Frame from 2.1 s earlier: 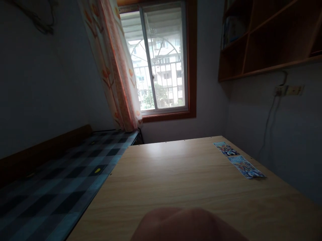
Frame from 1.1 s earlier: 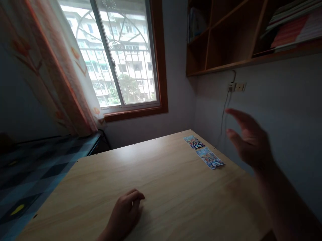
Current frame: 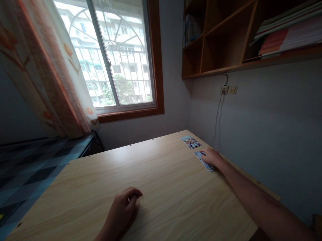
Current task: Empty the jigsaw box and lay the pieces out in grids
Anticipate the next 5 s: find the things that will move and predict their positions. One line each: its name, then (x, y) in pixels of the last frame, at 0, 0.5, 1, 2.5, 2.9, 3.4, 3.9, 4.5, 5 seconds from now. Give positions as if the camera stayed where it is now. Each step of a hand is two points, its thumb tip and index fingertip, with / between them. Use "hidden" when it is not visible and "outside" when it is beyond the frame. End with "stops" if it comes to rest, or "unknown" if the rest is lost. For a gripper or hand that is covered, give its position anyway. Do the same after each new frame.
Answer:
cartoon dog jigsaw puzzle: (191, 142) (188, 143) (162, 173) (160, 224) (162, 228) (163, 230) (164, 231) (164, 229) (165, 228)
left hand: (136, 196)/(141, 199) (135, 196)/(141, 198) (135, 195)/(142, 193) (146, 205)/(146, 199) (147, 205)/(147, 200) (145, 204)/(148, 204) (147, 203)/(152, 202) (145, 201)/(150, 199) (144, 201)/(149, 197)
right hand: (202, 154)/(199, 151) (184, 150)/(186, 147) (158, 189)/(161, 186) (156, 199)/(154, 194) (155, 201)/(152, 197) (154, 199)/(152, 201) (154, 200)/(152, 201) stops

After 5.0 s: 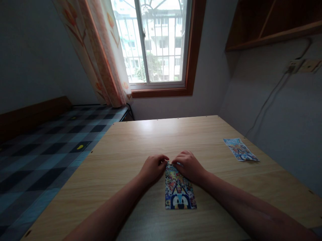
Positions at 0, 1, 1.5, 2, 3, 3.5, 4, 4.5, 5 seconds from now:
cartoon reference picture sheet: (240, 150) (240, 150) (240, 150) (240, 150) (240, 150) (227, 145) (186, 152) stops
left hand: (165, 162)/(169, 160) (165, 165)/(169, 163) (165, 163)/(168, 162) (167, 161)/(169, 159) (163, 158)/(164, 160) (161, 157)/(162, 159) (159, 156)/(159, 160) (160, 161)/(165, 161) (162, 161)/(165, 161)
right hand: (174, 164)/(172, 166) (175, 164)/(173, 166) (175, 164)/(170, 161) (174, 164)/(171, 159) (205, 142)/(204, 138) (220, 146)/(217, 142) (181, 159)/(175, 156) (180, 170)/(176, 164) (177, 172)/(174, 164)

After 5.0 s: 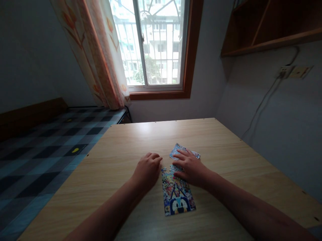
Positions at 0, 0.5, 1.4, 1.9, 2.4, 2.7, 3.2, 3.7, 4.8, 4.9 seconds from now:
loose jigsaw pieces: (163, 168) (159, 164) (153, 158) (153, 158) (158, 163) (154, 159) stops
left hand: (160, 164)/(164, 163) (162, 165)/(164, 168) (174, 170)/(173, 169) (171, 168)/(172, 172) (157, 159)/(160, 158) (158, 157)/(161, 156) (170, 170)/(171, 170) (173, 175)/(176, 172) stops
right hand: (175, 175)/(172, 166) (175, 176)/(174, 168) (178, 168)/(176, 169) (176, 168)/(176, 170) (176, 167)/(175, 170) stops

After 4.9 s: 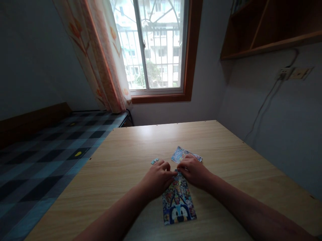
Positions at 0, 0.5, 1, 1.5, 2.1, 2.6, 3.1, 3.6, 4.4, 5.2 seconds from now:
left hand: (174, 179)/(178, 176) (175, 179)/(179, 178) (174, 170)/(173, 167) (160, 161)/(159, 166) (164, 170)/(171, 169) (163, 168)/(169, 161) (162, 164)/(165, 164) (171, 175)/(170, 172) (170, 175)/(172, 176) (161, 161)/(162, 159)
right hand: (179, 169)/(178, 172) (179, 168)/(178, 172) (177, 163)/(176, 165) (177, 164)/(176, 167) (183, 167)/(175, 167) (179, 169)/(169, 161) (184, 167)/(178, 169) (182, 180)/(183, 175) (184, 175)/(184, 177) (178, 167)/(175, 166)

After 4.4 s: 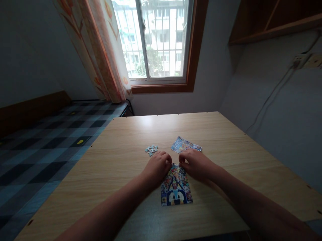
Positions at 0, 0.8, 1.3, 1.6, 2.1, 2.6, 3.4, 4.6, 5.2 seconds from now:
cartoon dog jigsaw puzzle: (176, 185) (175, 182) (175, 182) (175, 182) (176, 182) (176, 183) (175, 179) stops
left hand: (169, 163)/(171, 164) (160, 149)/(161, 148) (161, 149)/(161, 150) (152, 146)/(155, 144) (164, 167)/(161, 168) (167, 167)/(166, 168) (164, 159)/(167, 159) (158, 149)/(157, 147) (171, 159)/(173, 159)
right hand: (183, 163)/(182, 165) (177, 155)/(173, 154) (177, 155)/(173, 151) (178, 155)/(174, 156) (173, 169)/(173, 164) (174, 167)/(172, 163) (178, 163)/(171, 161) (174, 161)/(172, 158) (172, 162)/(178, 159)

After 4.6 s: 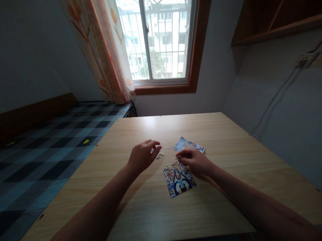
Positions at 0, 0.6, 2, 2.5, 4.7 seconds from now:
left hand: (161, 149)/(161, 147) (175, 159)/(177, 160) (153, 148)/(153, 148) (153, 146)/(156, 146) (172, 174)/(174, 170)
right hand: (178, 161)/(175, 158) (175, 161)/(181, 159) (180, 158)/(174, 159) (180, 162)/(174, 165) (197, 165)/(189, 168)

